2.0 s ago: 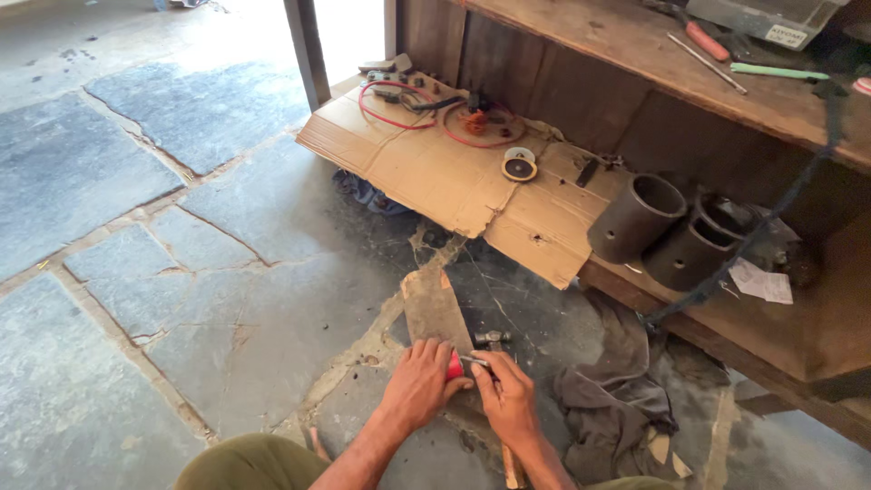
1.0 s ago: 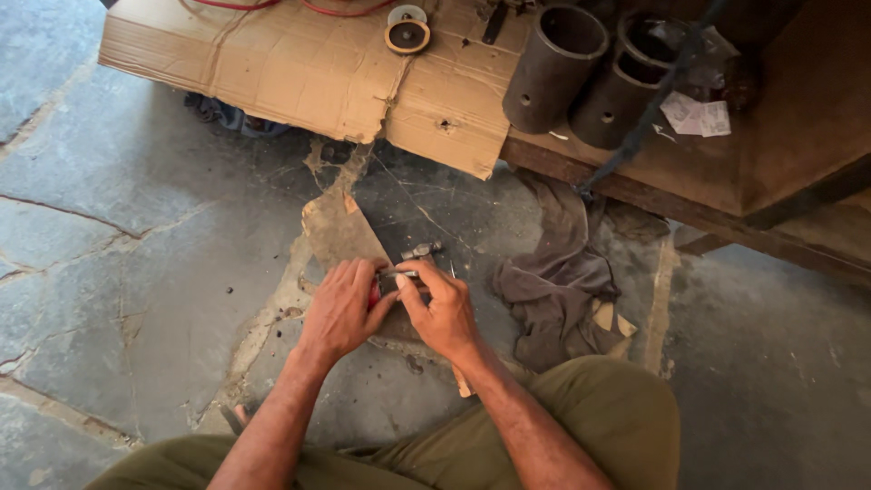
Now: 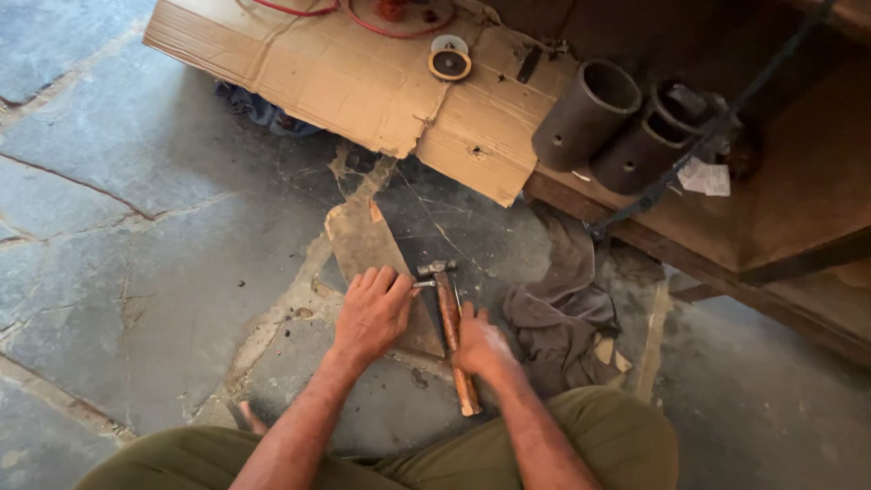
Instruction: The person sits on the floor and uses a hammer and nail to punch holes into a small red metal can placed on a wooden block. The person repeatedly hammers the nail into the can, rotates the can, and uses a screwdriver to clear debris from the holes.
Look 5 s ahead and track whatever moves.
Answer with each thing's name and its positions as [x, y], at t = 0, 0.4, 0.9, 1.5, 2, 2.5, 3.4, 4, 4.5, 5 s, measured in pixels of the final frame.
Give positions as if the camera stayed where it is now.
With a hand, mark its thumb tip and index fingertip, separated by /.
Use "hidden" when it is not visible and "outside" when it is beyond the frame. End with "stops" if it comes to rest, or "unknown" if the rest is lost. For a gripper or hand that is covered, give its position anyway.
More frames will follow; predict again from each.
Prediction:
wooden-handled ball-peen hammer: [452, 327] [461, 306] [493, 339] [465, 325] [469, 337] [519, 328] [563, 322] [506, 322] [437, 321] [432, 320]
long silver nail: [423, 284] [417, 280] [420, 275] [417, 273] [409, 284] [366, 260] [390, 274] [386, 273] [393, 280] [391, 278]
left hand: [413, 293]/[406, 288] [412, 291]/[407, 284] [412, 288]/[405, 284] [411, 286]/[404, 282] [404, 290]/[396, 286] [388, 274]/[387, 276] [403, 290]/[401, 288] [393, 286]/[390, 283] [387, 294]/[381, 290] [384, 292]/[377, 292]
right hand: [454, 359]/[466, 314] [470, 325]/[486, 309] [484, 353]/[512, 308] [466, 353]/[501, 293] [458, 361]/[491, 304] [483, 342]/[514, 300] [510, 345]/[544, 305] [476, 358]/[506, 307] [434, 356]/[458, 296] [423, 347]/[433, 289]

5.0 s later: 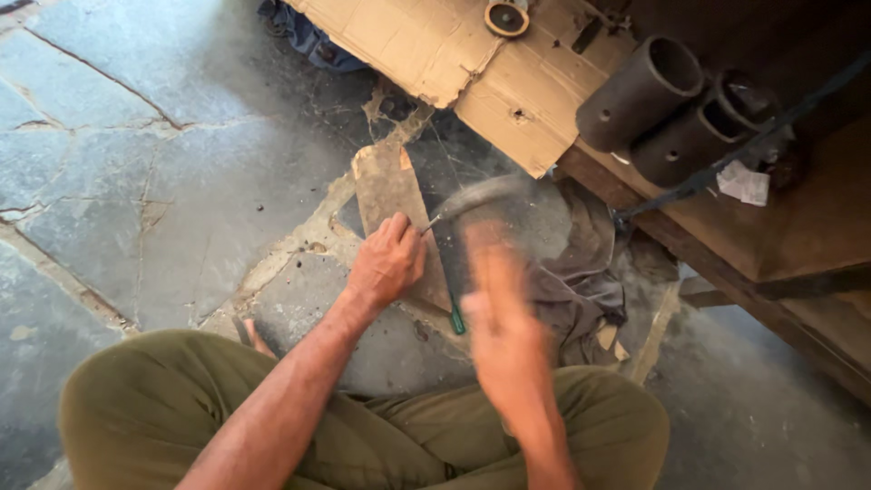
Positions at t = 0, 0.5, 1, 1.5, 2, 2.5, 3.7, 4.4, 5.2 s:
small red metal can: hidden hidden hidden [423, 271] [413, 251] [412, 244] [410, 251] [407, 255] [407, 244]
wooden-handled ball-peen hammer: [490, 265] [475, 240] [486, 265] stops
long silver nail: [429, 226] [428, 234] [438, 248] [458, 246] hidden hidden [477, 269] [481, 242] [477, 308]
left hand: [420, 239]/[413, 238] [425, 245]/[424, 235] [428, 260]/[432, 240] [437, 272]/[436, 243] [426, 280]/[422, 232] [427, 273]/[419, 228] [422, 281]/[405, 231] [394, 274]/[412, 228] [413, 267]/[418, 223]
right hand: [469, 292]/[493, 236] [471, 264]/[491, 232] [432, 278]/[443, 249] [456, 276]/[462, 242] [462, 282]/[453, 267] [459, 276]/[460, 259] [478, 294]/[487, 289] [524, 264]/[522, 263] [514, 272]/[489, 271]

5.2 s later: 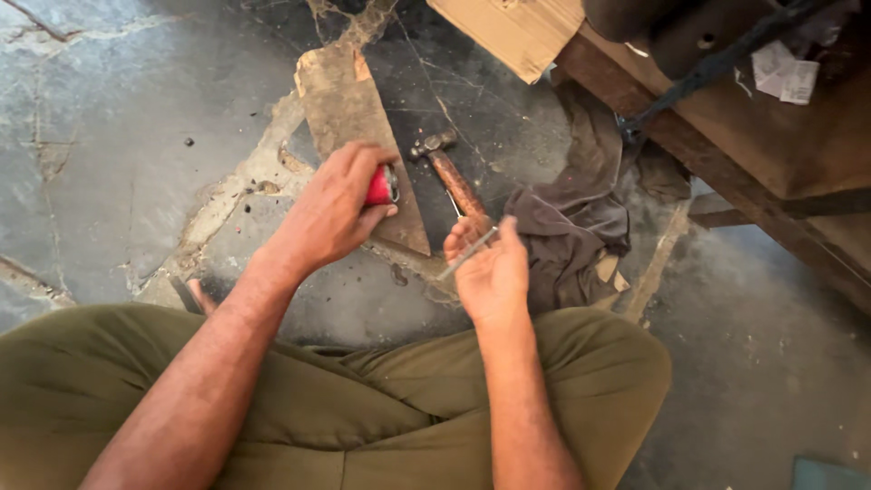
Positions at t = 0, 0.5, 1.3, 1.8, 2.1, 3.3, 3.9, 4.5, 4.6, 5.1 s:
small red metal can: [381, 185] [394, 193] [409, 203] [407, 202] [406, 204] [438, 206] [444, 200] [451, 192] [426, 178] [406, 185]
long silver nail: [468, 253] [447, 209] [480, 199] [465, 208] hidden hidden hidden [455, 195] [452, 190] [518, 176]
left hand: [390, 213]/[393, 159] [394, 222]/[396, 171] [422, 233]/[416, 180] [414, 229]/[425, 162] [417, 233]/[430, 159] [443, 154]/[462, 134] [474, 128]/[493, 87] [483, 124]/[495, 78] [452, 125]/[470, 89] [405, 217]/[411, 152]
right hand: [512, 210]/[482, 211] [454, 228]/[461, 212] [478, 202]/[494, 174] [474, 194]/[484, 167] [499, 198]/[509, 181] [575, 156]/[583, 139] [527, 194]/[545, 180] [442, 220]/[468, 196] [439, 219]/[464, 198] [504, 209]/[511, 174]

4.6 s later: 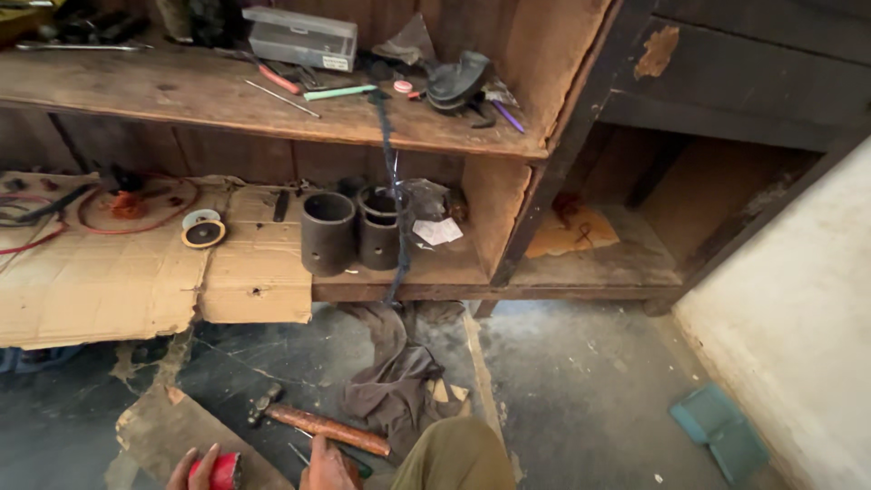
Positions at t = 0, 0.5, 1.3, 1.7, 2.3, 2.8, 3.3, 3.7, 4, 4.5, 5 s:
small red metal can: [219, 471] [225, 480] [210, 472] [206, 484] [188, 487] [201, 488] [199, 479] [174, 477] hidden hidden hidden
wooden-handled ball-peen hammer: [321, 426] [321, 426] [321, 426] [321, 426] [321, 426] [321, 426] [321, 426] [321, 426] [303, 421] [297, 408] [310, 389]
long silver nail: [306, 434] [305, 405] [289, 430] [280, 445] [270, 444] [250, 471] [240, 443] [223, 450] [180, 457] [219, 460] [211, 461]
left hand: [220, 421]/[215, 394] outside/[212, 455] [236, 485]/[197, 453] outside/[198, 462] outside/[185, 467] outside/[197, 461] [220, 473]/[224, 436] [228, 467]/[232, 455] [203, 463]/[215, 460] [225, 479]/[227, 466] [223, 473]/[215, 464]
right hand: [309, 466]/[321, 431] [307, 435]/[303, 406] [303, 453]/[301, 440] [285, 454]/[286, 443] [282, 450]/[280, 434] [263, 477]/[259, 461] [233, 457]/[235, 450] [222, 440]/[222, 420] [314, 435]/[323, 405] [307, 423]/[322, 400] [318, 372]/[310, 386]

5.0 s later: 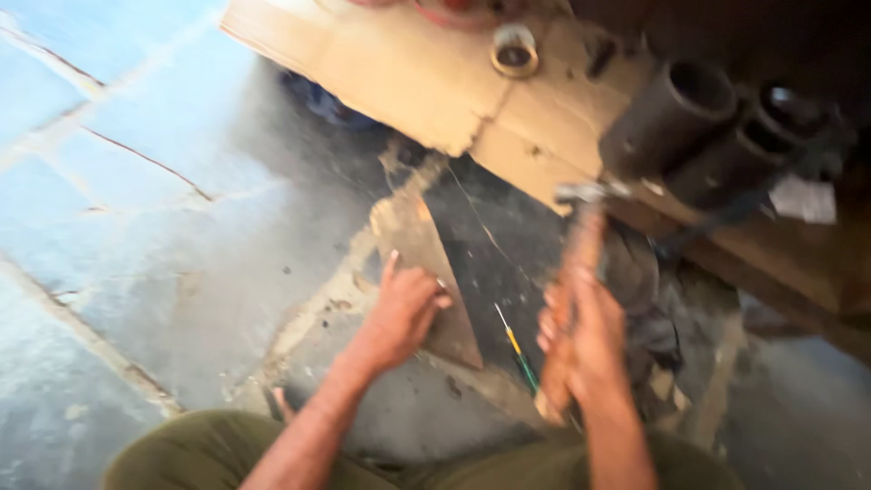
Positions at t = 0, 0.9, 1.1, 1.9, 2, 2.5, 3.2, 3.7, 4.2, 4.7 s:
small red metal can: hidden [419, 281] [417, 279] [422, 283] [424, 279] [416, 281] [417, 278] [415, 283] [436, 286] [444, 296]
wooden-handled ball-peen hammer: [574, 286] [559, 324] [559, 325] [532, 335] [533, 330] [513, 319] [504, 331] stops
long silver nail: [443, 274] [432, 266] [442, 261] [456, 306] [458, 303] [457, 314] [460, 306] [523, 289] [523, 327] [523, 327]
left hand: [444, 291]/[443, 279] [436, 283]/[442, 269] [440, 284]/[440, 264] [458, 298]/[463, 269] [461, 296]/[466, 279] [459, 303]/[466, 290] [463, 300]/[465, 285] [434, 279]/[435, 244] [452, 277]/[453, 238] [452, 279]/[451, 237]
right hand: [583, 271]/[557, 275] [576, 298]/[545, 306] [572, 301]/[544, 312] [516, 321]/[519, 328] [516, 324]/[524, 323] [501, 333]/[527, 296] [461, 328]/[470, 310] [535, 296]/[541, 289] [630, 221]/[646, 230] outside

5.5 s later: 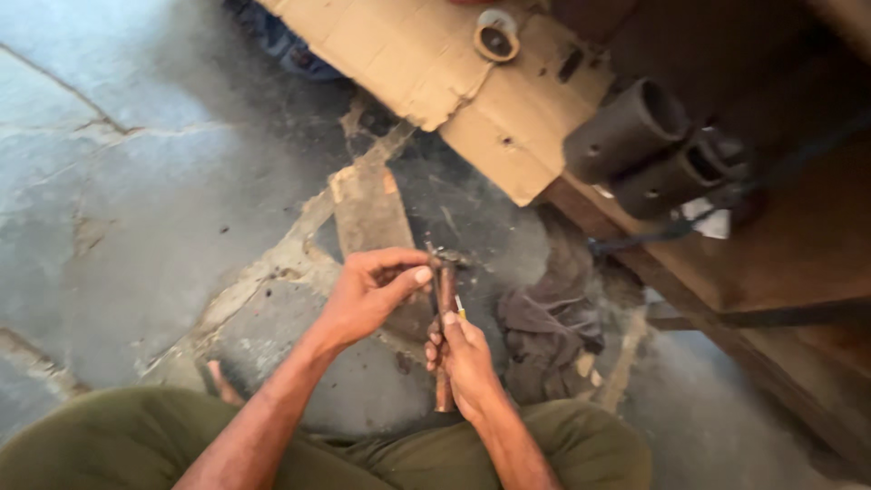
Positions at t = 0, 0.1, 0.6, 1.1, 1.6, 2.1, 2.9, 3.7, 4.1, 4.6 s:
small red metal can: [389, 273] [387, 271] [380, 265] [391, 271] [382, 258] [375, 247] [373, 246] stops
wooden-handled ball-peen hammer: [446, 313] [446, 313] [446, 313] [446, 313] [455, 311] [451, 309] [471, 295] [659, 332] [535, 333] [522, 338]
dark metal punch: [437, 293] [436, 293] [407, 245] [426, 260] [425, 254] [417, 254] [415, 253] [418, 255] [411, 246] [411, 248]
left hand: [424, 275]/[431, 264] [426, 281]/[432, 268] [405, 249]/[404, 236] [422, 274]/[425, 257] [414, 270]/[417, 254] [409, 271]/[413, 254] [407, 271]/[408, 254] [406, 275]/[408, 258] [404, 271]/[404, 257] [405, 266]/[407, 251]
right hand: [448, 314]/[436, 329] [445, 319]/[431, 336] [472, 295]/[475, 278] [470, 286]/[480, 268] [437, 307]/[459, 285] [434, 322]/[457, 293] [462, 284]/[469, 283] [600, 364]/[659, 288] [516, 356]/[544, 294] [504, 353]/[528, 302]

